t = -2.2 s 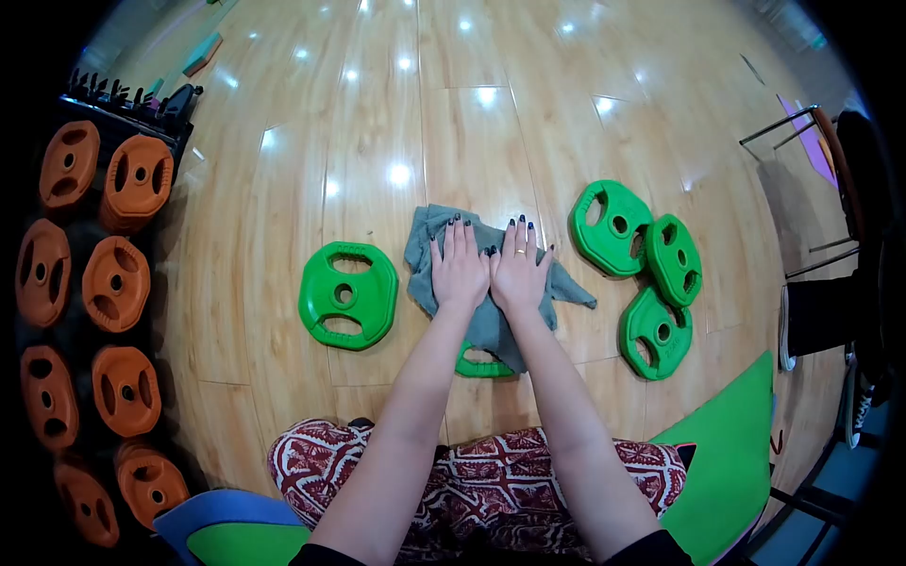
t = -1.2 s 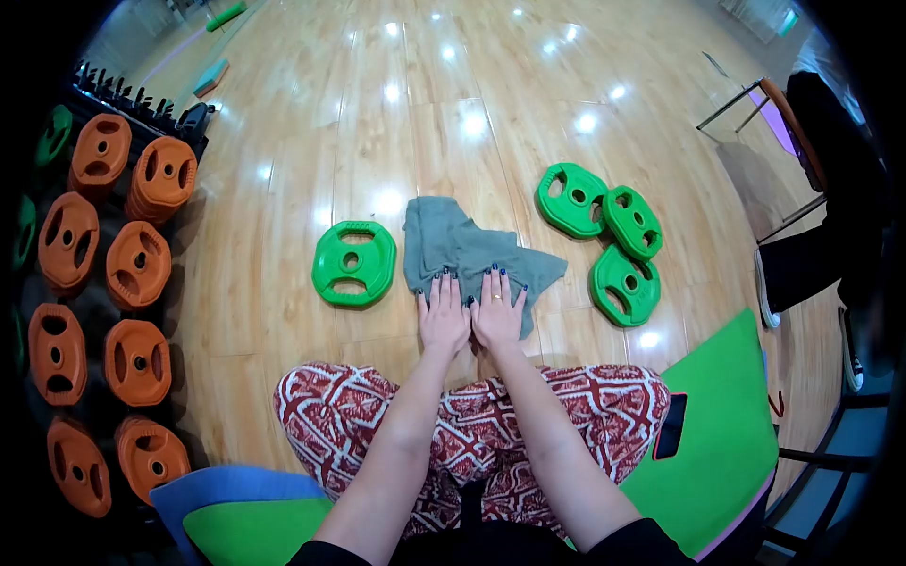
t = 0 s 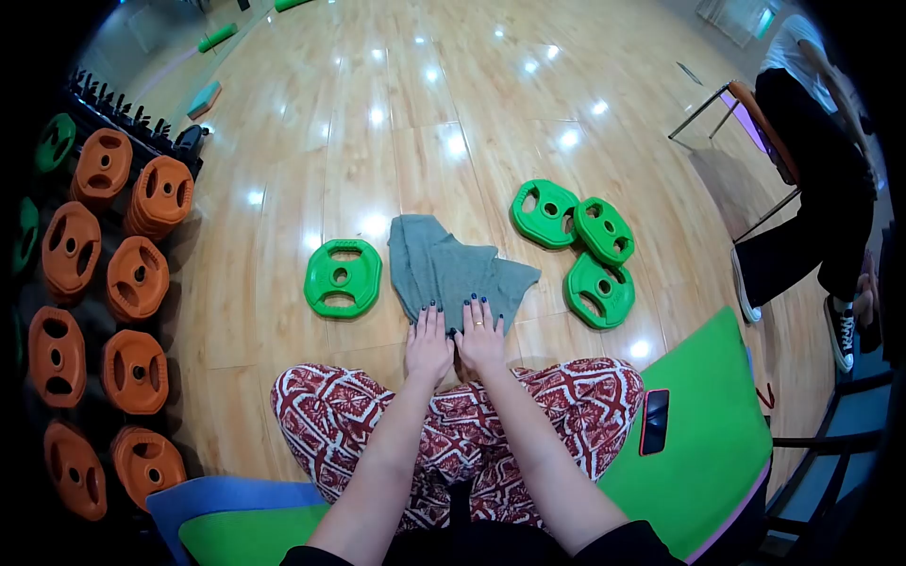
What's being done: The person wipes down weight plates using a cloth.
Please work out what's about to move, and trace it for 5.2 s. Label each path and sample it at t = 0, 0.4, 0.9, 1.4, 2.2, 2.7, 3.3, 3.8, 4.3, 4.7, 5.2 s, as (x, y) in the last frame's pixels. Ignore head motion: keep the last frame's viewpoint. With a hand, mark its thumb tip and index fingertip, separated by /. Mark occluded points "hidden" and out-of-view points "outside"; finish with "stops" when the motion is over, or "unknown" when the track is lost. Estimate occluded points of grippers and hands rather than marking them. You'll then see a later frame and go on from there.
grey-green cloth: (453, 275) (453, 266) (450, 257) (452, 269) (453, 269) (453, 269) (451, 272) (451, 267) (461, 280) (474, 208) (480, 207)
green weight plate: (453, 313) (453, 313) (453, 313) hidden hidden hidden hidden hidden (451, 303) (465, 249) (469, 256)
left hand: (449, 338)/(437, 311) (450, 308)/(443, 283) (447, 237)/(437, 219) (453, 329)/(445, 303) (447, 333)/(442, 316) (444, 334)/(443, 318) (445, 336)/(442, 319) (445, 319)/(443, 303) (444, 294)/(440, 274) (453, 226)/(447, 203) (453, 225)/(448, 196)
right hand: (457, 332)/(469, 304) (457, 303)/(468, 276) (458, 231)/(469, 209) (461, 320)/(470, 294) (459, 323)/(461, 318) (461, 326)/(462, 310) (465, 330)/(461, 317) (464, 324)/(465, 303) (484, 281)/(476, 267) (505, 213)/(494, 195) (513, 216)/(494, 188)

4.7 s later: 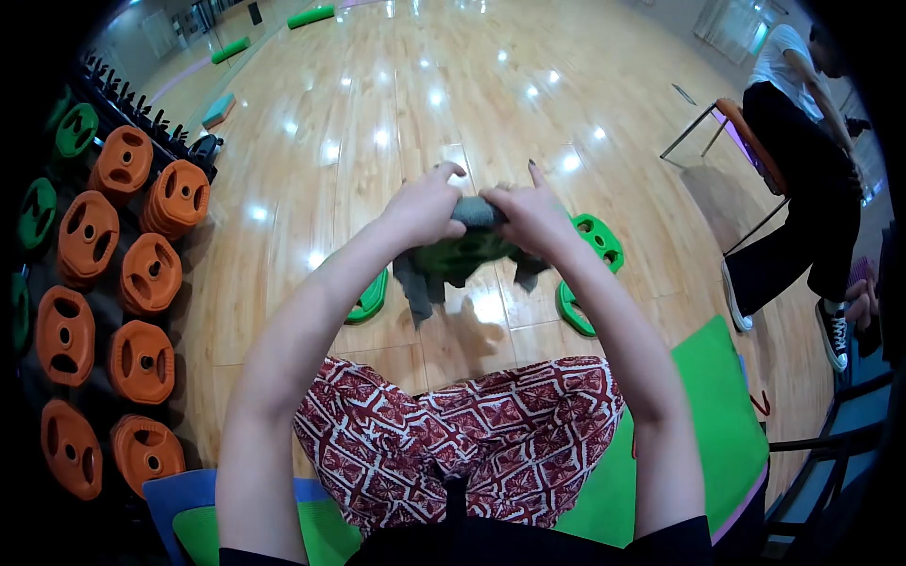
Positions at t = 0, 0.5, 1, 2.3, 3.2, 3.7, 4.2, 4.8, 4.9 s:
grey-green cloth: (473, 215) (477, 212) (438, 320) (438, 320) (437, 322) (448, 279) (465, 262) (461, 275) (458, 283)
green weight plate: (464, 252) (469, 257) (460, 292) (464, 277) stops
left hand: (455, 230)/(450, 211) (455, 226)/(451, 203) (451, 271)/(450, 259) (431, 259)/(431, 248) (428, 250)/(426, 246) (468, 251)/(466, 242) (464, 257)/(463, 248) (458, 258)/(452, 251) (456, 269)/(445, 248)
right hand: (499, 219)/(490, 204) (504, 219)/(489, 196) (480, 271)/(470, 262) (490, 261)/(498, 247) (503, 261)/(506, 251) (501, 239)/(500, 244) (505, 245)/(503, 252) (488, 252)/(497, 232) (472, 264)/(483, 244)

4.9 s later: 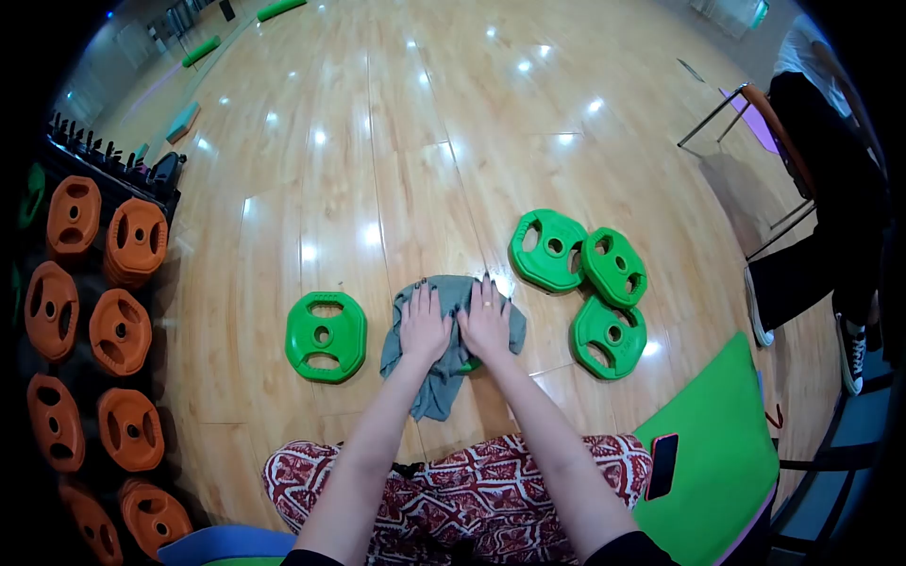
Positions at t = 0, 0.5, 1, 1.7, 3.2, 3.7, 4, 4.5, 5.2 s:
grey-green cloth: (450, 334) (448, 310) (450, 361) (453, 384) (448, 364) (430, 354) (431, 348) (452, 334) (448, 320)
green weight plate: (464, 347) (464, 347) (459, 376) (452, 390) (445, 394) (451, 381) stops
left hand: (448, 315)/(433, 289) (446, 287)/(430, 259) (447, 353)/(427, 324) (446, 345)/(431, 333) (428, 435)/(427, 419) (418, 409)/(413, 401) (420, 410)/(411, 404) (417, 386)/(407, 358) (405, 396)/(404, 392)
right hand: (467, 310)/(480, 283) (458, 282)/(474, 256) (459, 346)/(477, 316) (458, 346)/(472, 332) (443, 399)/(448, 379) (487, 336)/(495, 337) (469, 336)/(477, 341) (512, 319)/(519, 321) (499, 382)/(499, 369)

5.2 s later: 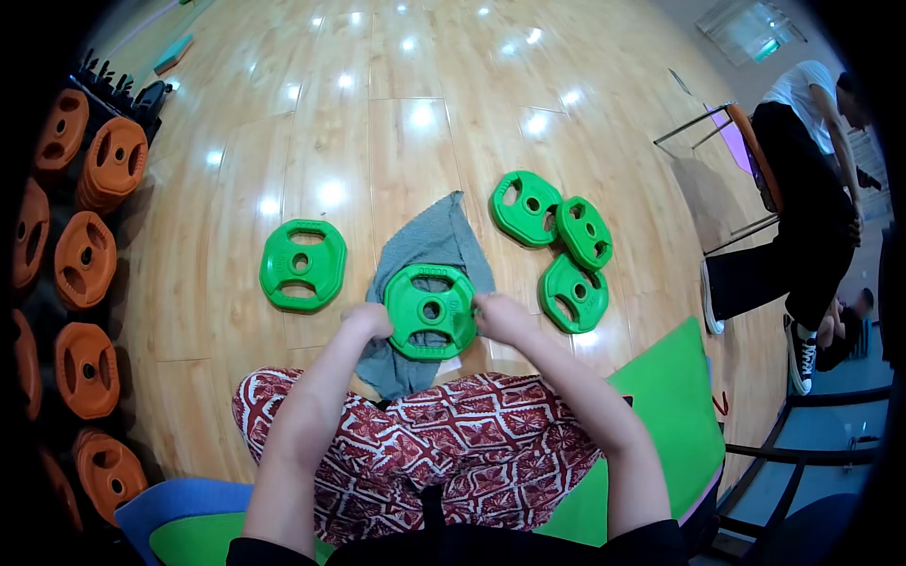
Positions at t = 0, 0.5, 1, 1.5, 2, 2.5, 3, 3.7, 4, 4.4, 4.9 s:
grey-green cloth: (432, 255) (435, 254) (439, 253) (431, 287) (327, 229) (366, 261) (367, 257) (417, 293) (432, 271) (435, 286) (432, 278)
green weight plate: (430, 310) (431, 310) (437, 293) (505, 262) (478, 252) (457, 290) (448, 281) (457, 273) stops
left hand: (382, 327)/(379, 325) (376, 341)/(374, 338) (368, 312)/(382, 295) (387, 318)/(376, 307) (281, 216)/(276, 198) (373, 262)/(368, 241) (366, 262)/(360, 233) (403, 305)/(416, 254) (358, 267)/(372, 236) (428, 306)/(418, 278) (422, 274)/(410, 243)
right hand: (476, 318)/(477, 306) (446, 351)/(447, 347) (437, 338)/(449, 318) (505, 257)/(519, 266) (464, 277)/(477, 273) (428, 335)/(433, 313) (405, 313)/(417, 285) (457, 281)/(463, 264) (516, 246)/(522, 235) (441, 311)/(447, 279) (437, 274)/(448, 244)

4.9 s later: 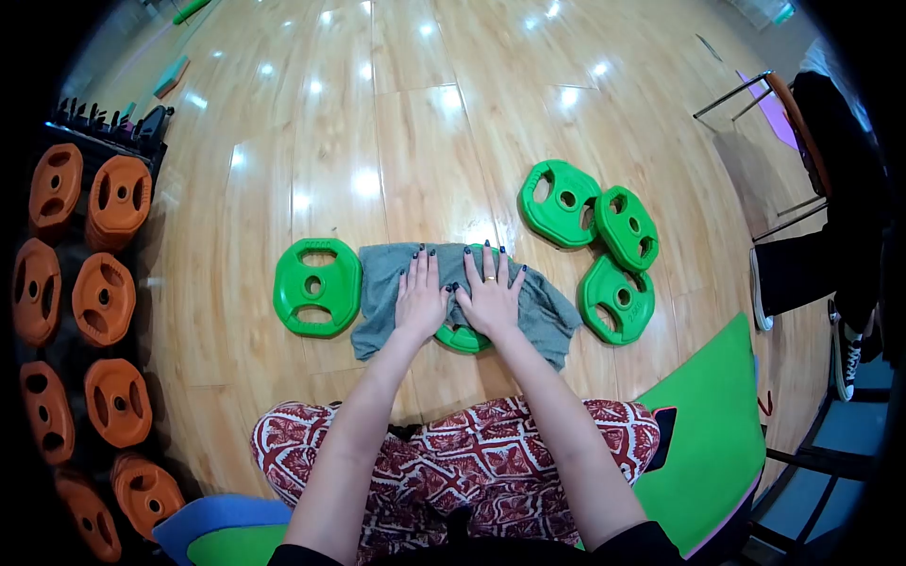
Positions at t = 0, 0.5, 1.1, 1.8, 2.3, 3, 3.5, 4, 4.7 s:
grey-green cloth: (456, 294) (462, 311) (464, 303) (464, 303) (465, 312) (462, 309) (443, 312) (454, 307) (458, 303)
left hand: (445, 290)/(429, 256) (454, 361)/(444, 325) (454, 318)/(440, 286) (453, 316)/(440, 289) (461, 376)/(452, 341) (459, 335)/(448, 318) (460, 368)/(457, 348) (438, 324)/(420, 321) (445, 305)/(426, 316)
right hand: (461, 289)/(471, 254) (457, 352)/(462, 321) (452, 315)/(464, 285) (456, 312)/(472, 279) (454, 359)/(475, 326) (515, 305)/(537, 300) (477, 343)/(484, 334) (515, 294)/(533, 290) (503, 281)/(523, 276)

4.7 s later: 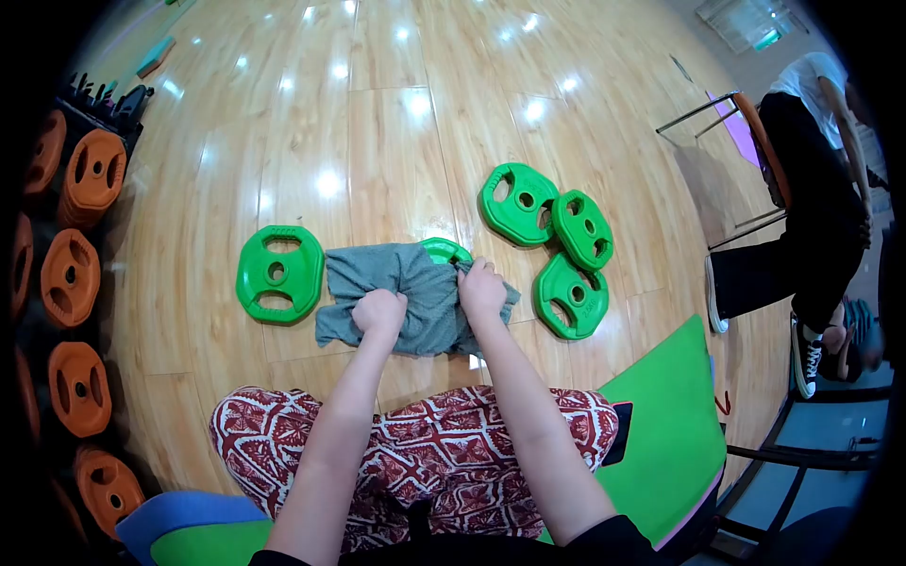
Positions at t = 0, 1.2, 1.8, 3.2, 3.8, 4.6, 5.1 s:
grey-green cloth: (416, 294) (447, 270) (403, 262) (439, 266) stops
green weight plate: (440, 272) (440, 272) (440, 272) (426, 307) stops
left hand: (404, 296)/(385, 306) (421, 333)/(426, 257) (384, 269)/(389, 244) (404, 361)/(401, 336) (407, 372)/(403, 346) (414, 358)/(407, 340) (400, 356)/(393, 341)
right hand: (461, 274)/(480, 271) (472, 288)/(488, 221) (450, 319)/(459, 276) (460, 331)/(466, 296) (438, 318)/(439, 293) (421, 336)/(426, 300) (411, 336)/(426, 295)

